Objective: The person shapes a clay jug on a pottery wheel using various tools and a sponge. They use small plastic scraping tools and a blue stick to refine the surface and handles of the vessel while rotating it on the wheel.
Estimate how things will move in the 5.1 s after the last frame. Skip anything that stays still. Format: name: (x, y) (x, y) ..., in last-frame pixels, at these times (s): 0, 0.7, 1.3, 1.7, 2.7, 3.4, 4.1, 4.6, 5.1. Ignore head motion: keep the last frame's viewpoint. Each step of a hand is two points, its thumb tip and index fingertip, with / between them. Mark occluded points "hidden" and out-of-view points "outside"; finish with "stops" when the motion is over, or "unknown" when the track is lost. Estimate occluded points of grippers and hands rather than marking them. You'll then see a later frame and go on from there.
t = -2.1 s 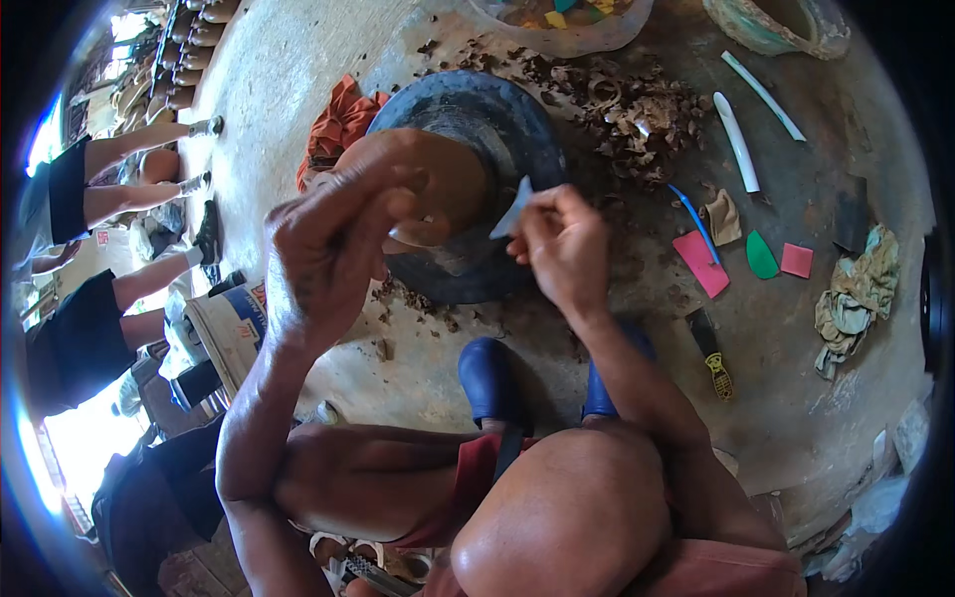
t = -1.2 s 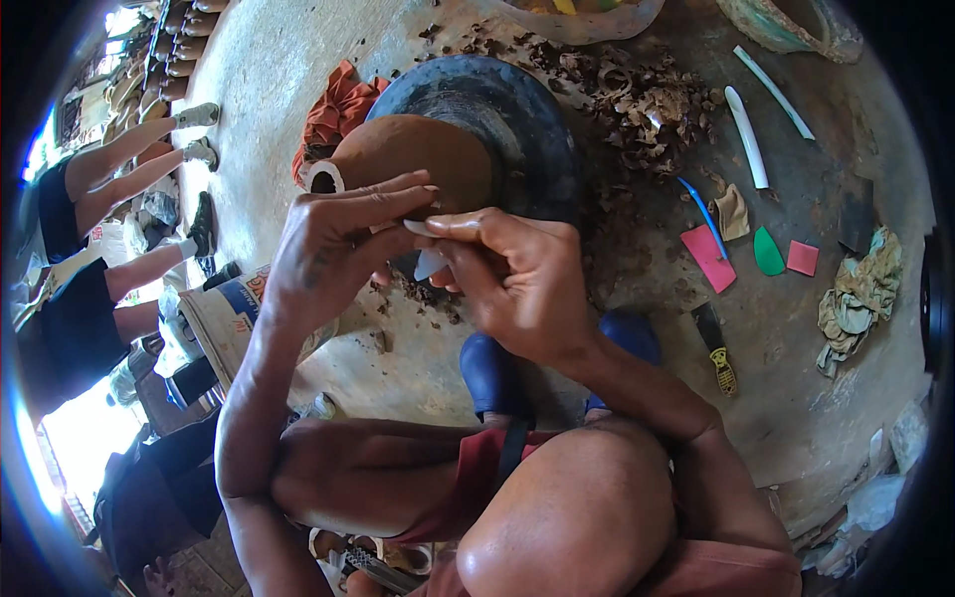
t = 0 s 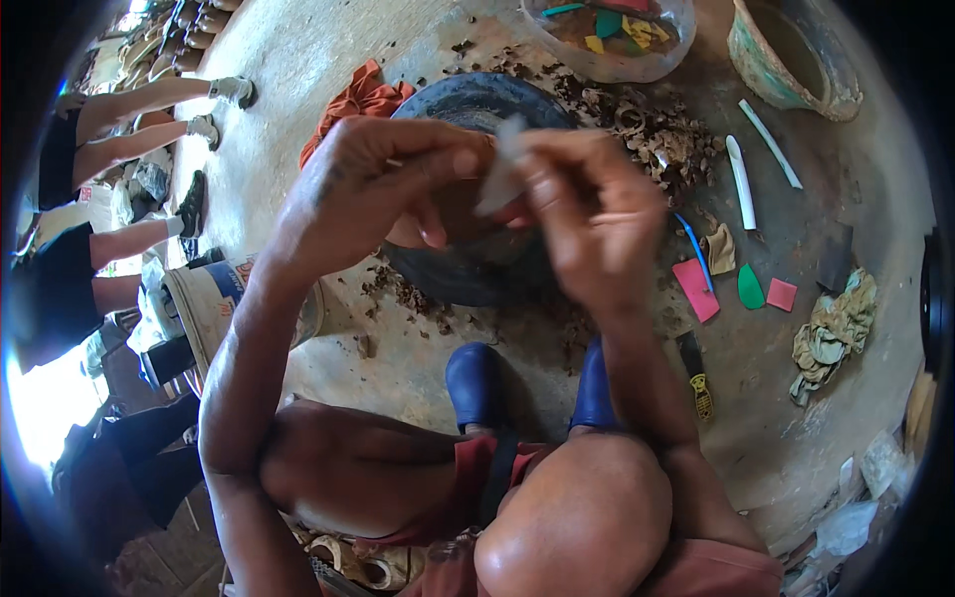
two-handled clay jug: (445, 206) (445, 206) (445, 206) (445, 206) (445, 206) (445, 206) (445, 206) (445, 206) (457, 172)
pale blue triangular plastic scraper: (503, 167) (505, 187) (540, 155) (458, 165) (450, 166) (433, 161) (414, 124) (439, 166) (457, 221)
left hand: (464, 159)/(477, 162) (475, 184)/(476, 143) (285, 123)/(307, 122) (355, 257)/(348, 242) (425, 166)/(407, 102) (338, 277)/(336, 239) (392, 137)/(395, 92) (363, 206)/(354, 195) (432, 252)/(405, 237)
right hand: (527, 153)/(521, 142) (514, 159)/(504, 152) (552, 140)/(547, 134) (466, 151)/(461, 144) (449, 133)/(448, 140) (434, 143)/(447, 145) (418, 111)/(416, 112) (435, 145)/(445, 145) (471, 215)/(459, 198)

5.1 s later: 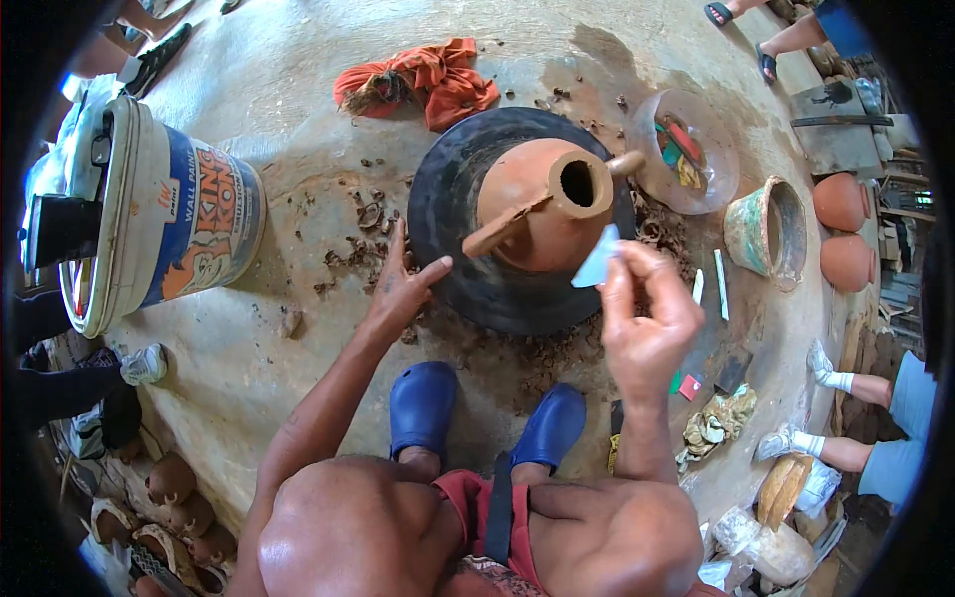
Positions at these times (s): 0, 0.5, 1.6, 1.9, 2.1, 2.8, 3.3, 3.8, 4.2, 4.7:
pale blue triangular plastic scraper: (598, 258) (532, 248) (557, 316) (561, 269) (568, 295) (561, 329) (516, 268) (543, 274) (570, 298) (540, 277)
left hand: (449, 256)/(400, 224) (526, 324)/(429, 204) (575, 317)/(483, 193) unknown
right hand: (616, 261)/(618, 244) (563, 274)/(552, 246) (577, 340)/(572, 311) (577, 301)/(573, 270) (572, 329)/(574, 301) (567, 331)/(569, 320) (521, 273)/(522, 271) (544, 285)/(544, 275) (578, 313)/(580, 302) (553, 280)/(549, 273)

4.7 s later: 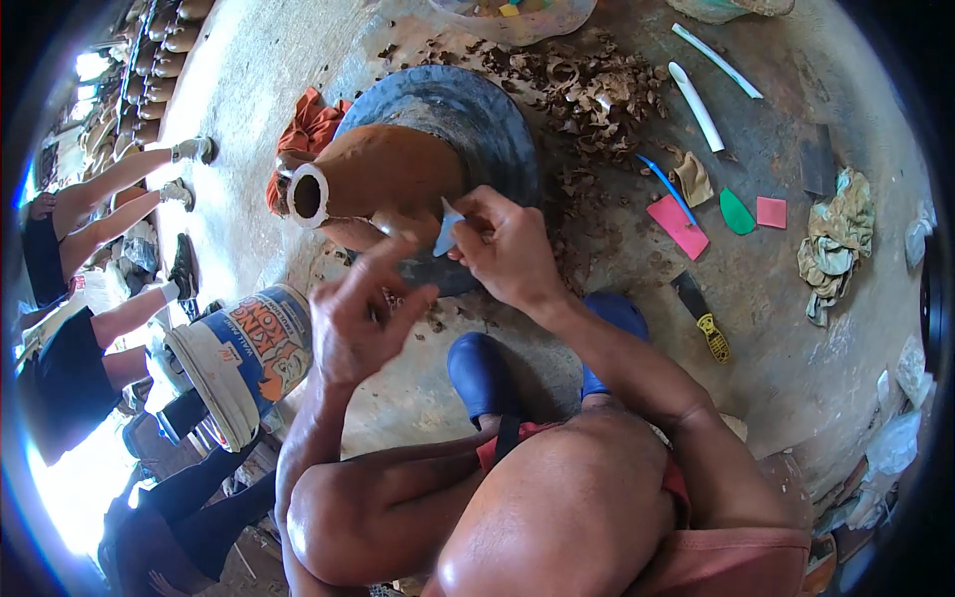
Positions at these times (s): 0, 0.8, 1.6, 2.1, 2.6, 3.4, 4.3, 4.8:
pale blue triangular plastic scraper: (448, 228) (435, 197) (401, 163) (368, 157) (394, 153) (420, 145) (390, 204) (388, 150)
left hand: (434, 298)/(436, 262) (421, 306)/(430, 298) (363, 239)/(326, 169) (366, 247)/(334, 156) (397, 273)/(372, 222) (415, 308)/(418, 284) (387, 282)/(363, 202) (397, 265)/(350, 183)
right hand: (460, 222)/(460, 215) (444, 201)/(438, 186) (391, 149)/(396, 151) (366, 139)/(357, 144) (391, 135)/(397, 132) (411, 132)/(404, 130) (385, 176)/(374, 181) (374, 128)/(384, 126)

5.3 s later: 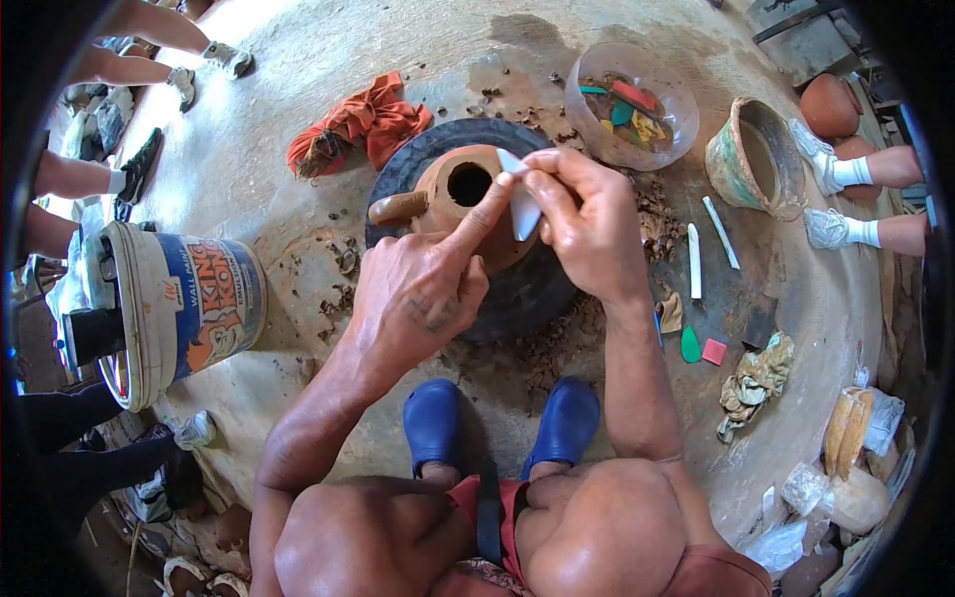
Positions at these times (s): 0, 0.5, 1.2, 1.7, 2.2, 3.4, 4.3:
pale blue triangular plastic scraper: (519, 196) (522, 207) (522, 366) (604, 341) stops
thin blue stick tool: (657, 319) (657, 319) (657, 319) (657, 319) (657, 319) (472, 275) (452, 279)
left hand: (463, 266)/(501, 182) (476, 278)/(493, 187) (505, 377)/(506, 360) (368, 288)/(367, 285) (381, 300)/(358, 281) (372, 267)/(350, 248) (378, 264)/(354, 241)
right hand: (534, 176)/(524, 183) (532, 191)/(533, 191) (528, 349)/(517, 347) (636, 335)/(627, 325) (687, 338)/(692, 335) (477, 296)/(476, 278) (452, 277)/(452, 272)

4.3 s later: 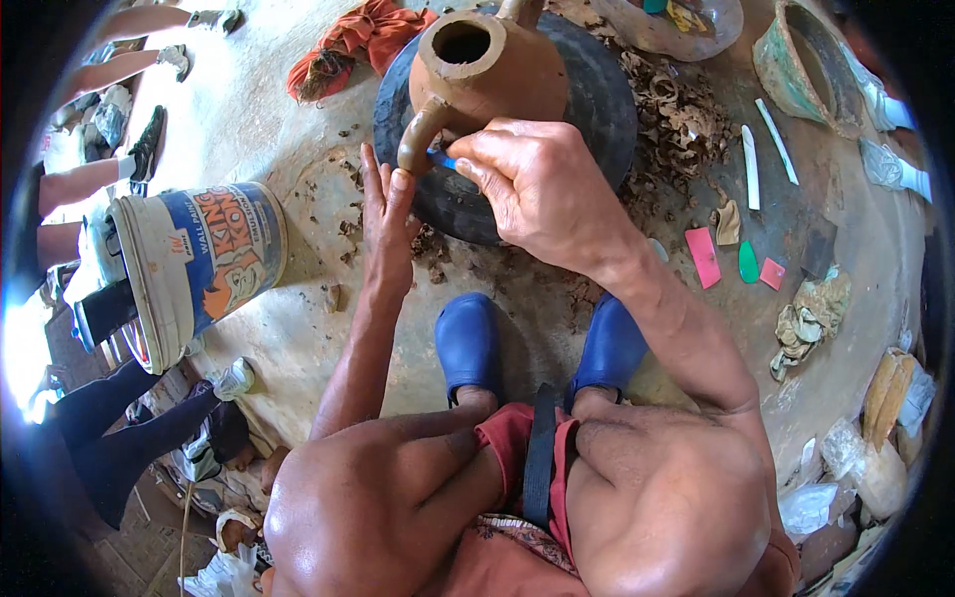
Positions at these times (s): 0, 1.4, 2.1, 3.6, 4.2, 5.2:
two-handled clay jug: (489, 78) (489, 78) (489, 78) (475, 94) stops
thin blue stick tool: (463, 166) (491, 153) (478, 167) (572, 164) (478, 175) (473, 171)
left hand: (386, 168)/(366, 152) (414, 176)/(397, 143) (380, 174)/(375, 142) (354, 164)/(384, 146) (375, 175)/(371, 151) (371, 175)/(360, 150)
right hand: (464, 165)/(465, 160) (485, 171)/(490, 157) (495, 186)/(494, 168) (613, 179)/(599, 159) (473, 208)/(480, 183) (478, 180)/(472, 169)

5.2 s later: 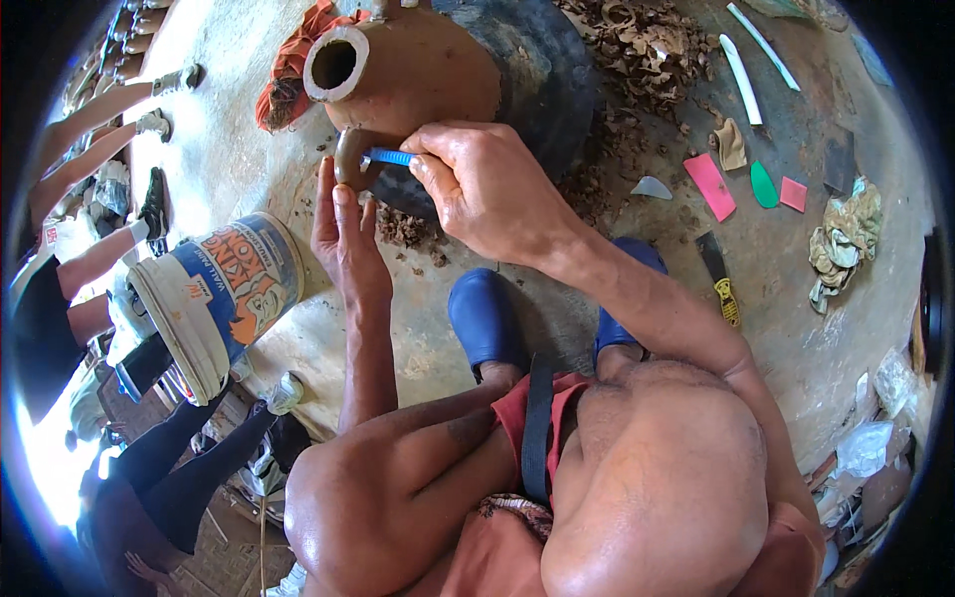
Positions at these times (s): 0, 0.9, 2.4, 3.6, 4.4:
two-handled clay jug: (403, 78) (403, 78) (403, 78) (402, 110) (380, 114)
dark round pottery wheel: (463, 97) (463, 97) (463, 97) (456, 110) (443, 108)
thin blue stick tool: (406, 160) (410, 156) (695, 170) stops
left hand: (334, 187)/(325, 164) (329, 185)/(337, 156) (383, 199)/(386, 196) (369, 195)/(374, 187) (389, 218)/(381, 198)
right hand: (418, 166)/(414, 156) (417, 191)/(402, 155) (465, 139)/(448, 92) (468, 10)/outside (755, 118)/(754, 101)

